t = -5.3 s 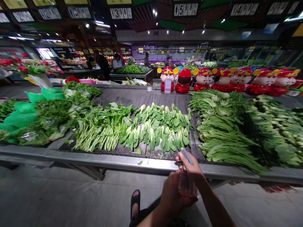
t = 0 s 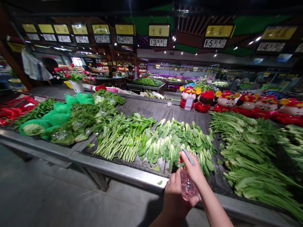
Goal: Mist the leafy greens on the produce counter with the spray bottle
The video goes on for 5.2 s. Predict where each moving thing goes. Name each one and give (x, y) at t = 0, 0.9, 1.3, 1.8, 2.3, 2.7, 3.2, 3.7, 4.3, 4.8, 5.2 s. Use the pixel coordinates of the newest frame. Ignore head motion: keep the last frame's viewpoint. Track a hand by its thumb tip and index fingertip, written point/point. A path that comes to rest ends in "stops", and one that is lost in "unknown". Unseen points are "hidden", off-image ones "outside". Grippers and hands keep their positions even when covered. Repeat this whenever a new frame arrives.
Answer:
clear pink spray bottle with grey top: (187, 179) (206, 206) (207, 193) (189, 182) (170, 188) (168, 184) (166, 170) (143, 165) (95, 160) (76, 157) (67, 160)
left hand: (197, 196)/(184, 170) outside/(203, 198) unknown
right hand: (182, 153)/(179, 155) (200, 172)/(196, 169) (204, 168)/(201, 160) (186, 157)/(182, 157) (166, 162)/(163, 164) (161, 159)/(159, 159) (159, 148)/(156, 152) (140, 148)/(140, 142) (94, 140)/(103, 137) (79, 137)/(86, 139) (69, 138)/(77, 140)

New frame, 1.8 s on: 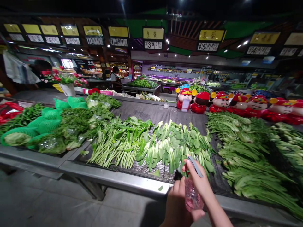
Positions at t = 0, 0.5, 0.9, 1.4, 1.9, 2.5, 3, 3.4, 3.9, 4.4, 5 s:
clear pink spray bottle with grey top: (193, 189) (173, 197) (170, 191) (167, 177) (144, 173) (90, 171) (68, 169) (58, 173) (49, 173) (42, 177) (48, 196)
right hand: (187, 162)/(183, 162) (167, 168)/(165, 170) (162, 165)/(160, 164) (160, 154)/(157, 158) (140, 155)/(139, 148) (88, 149)/(99, 145) (72, 147)/(79, 147) (60, 148)/(70, 149) (49, 147)/(57, 151) (41, 152)/(53, 150) (51, 169)/(55, 174)

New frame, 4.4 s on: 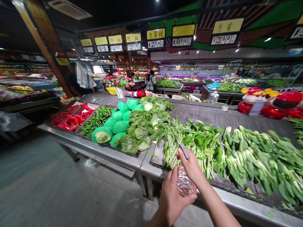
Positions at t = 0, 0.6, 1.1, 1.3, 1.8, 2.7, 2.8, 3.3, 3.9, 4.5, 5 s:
clear pink spray bottle with grey top: (185, 176) (190, 196) (186, 180) (188, 180) (203, 194) (227, 196) (229, 191) (238, 194) (249, 220) (284, 226) outside
left hand: (194, 197)/(177, 166) (201, 225)/(183, 185) (196, 202)/(179, 171) (197, 202)/(180, 170) (215, 225)/(197, 186) outside/(221, 187) (239, 225)/(221, 182) outside/(229, 182) outside/(242, 206) outside/(274, 214) outside/(294, 196)
right hand: (179, 149)/(176, 148) (181, 167)/(179, 172) (178, 155)/(175, 151) (179, 153)/(177, 148) (193, 164)/(192, 173) (223, 166)/(216, 164) (226, 162)/(219, 163) (237, 164)/(228, 163) (248, 184)/(240, 190) (286, 196)/(274, 189) outside/(296, 171)

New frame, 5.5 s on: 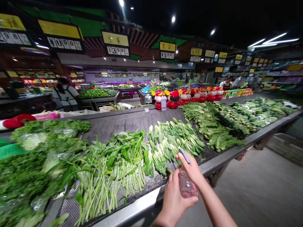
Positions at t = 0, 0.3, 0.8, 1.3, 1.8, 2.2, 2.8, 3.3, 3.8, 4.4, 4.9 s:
clear pink spray bottle with grey top: (186, 178) (201, 173) (217, 160) (221, 161) (216, 154) (222, 163) (250, 175) (251, 178) (242, 164) (231, 153) (221, 155)
left hand: (195, 201)/(179, 170) (211, 196)/(193, 166) (227, 179)/(208, 154) (232, 179)/(214, 155) (225, 171)/(211, 150) (231, 180)/(217, 161) (269, 194)/(246, 174) (269, 190)/(244, 176) (258, 180)/(236, 162) (242, 168)/(224, 151) (228, 162)/(212, 151)
right hand: (180, 155)/(177, 158) (194, 150)/(192, 157) (211, 139)/(208, 145) (214, 142)/(210, 139) (210, 137)/(207, 136) (214, 144)/(212, 149) (235, 154)/(234, 161) (233, 156)/(228, 158) (232, 150)/(222, 142) (223, 138)/(216, 134) (212, 140)/(206, 138)

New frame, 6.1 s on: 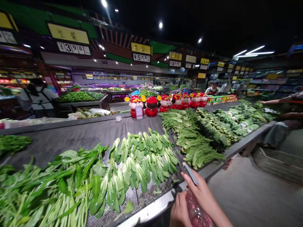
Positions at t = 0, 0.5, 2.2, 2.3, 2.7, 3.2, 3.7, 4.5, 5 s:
clear pink spray bottle with grey top: (196, 205) (181, 182) (203, 224) (204, 224) (197, 203) (193, 212) (162, 225) outside outside
left hand: (206, 222)/(190, 192) (188, 203)/(177, 175) unknown
right hand: (185, 177)/(182, 167) (174, 158)/(173, 164) (190, 191)/(185, 183) (190, 191)/(185, 181) (184, 173)/(179, 166) (179, 183)/(173, 173) (151, 188)/(151, 194) outside (108, 226)/(117, 208)

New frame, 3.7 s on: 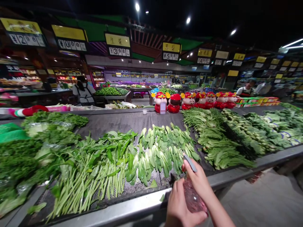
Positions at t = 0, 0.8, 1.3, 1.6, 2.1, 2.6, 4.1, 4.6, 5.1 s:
clear pink spray bottle with grey top: (193, 190) (176, 226) (160, 211) (148, 201) (138, 204) (136, 209) outside outside (177, 202)
left hand: (202, 216)/(187, 182) outside/(176, 212) outside/(159, 199) outside/(148, 189) outside/(138, 193) outside/(136, 196) outside outside outside/(176, 192)
right hand: (185, 162)/(183, 167) (170, 185)/(169, 188) (155, 177)/(157, 170) (146, 168)/(146, 172) (133, 180)/(137, 166) (130, 180)/(135, 169) (145, 201)/(147, 194) (171, 200)/(170, 198) (174, 170)/(174, 167)

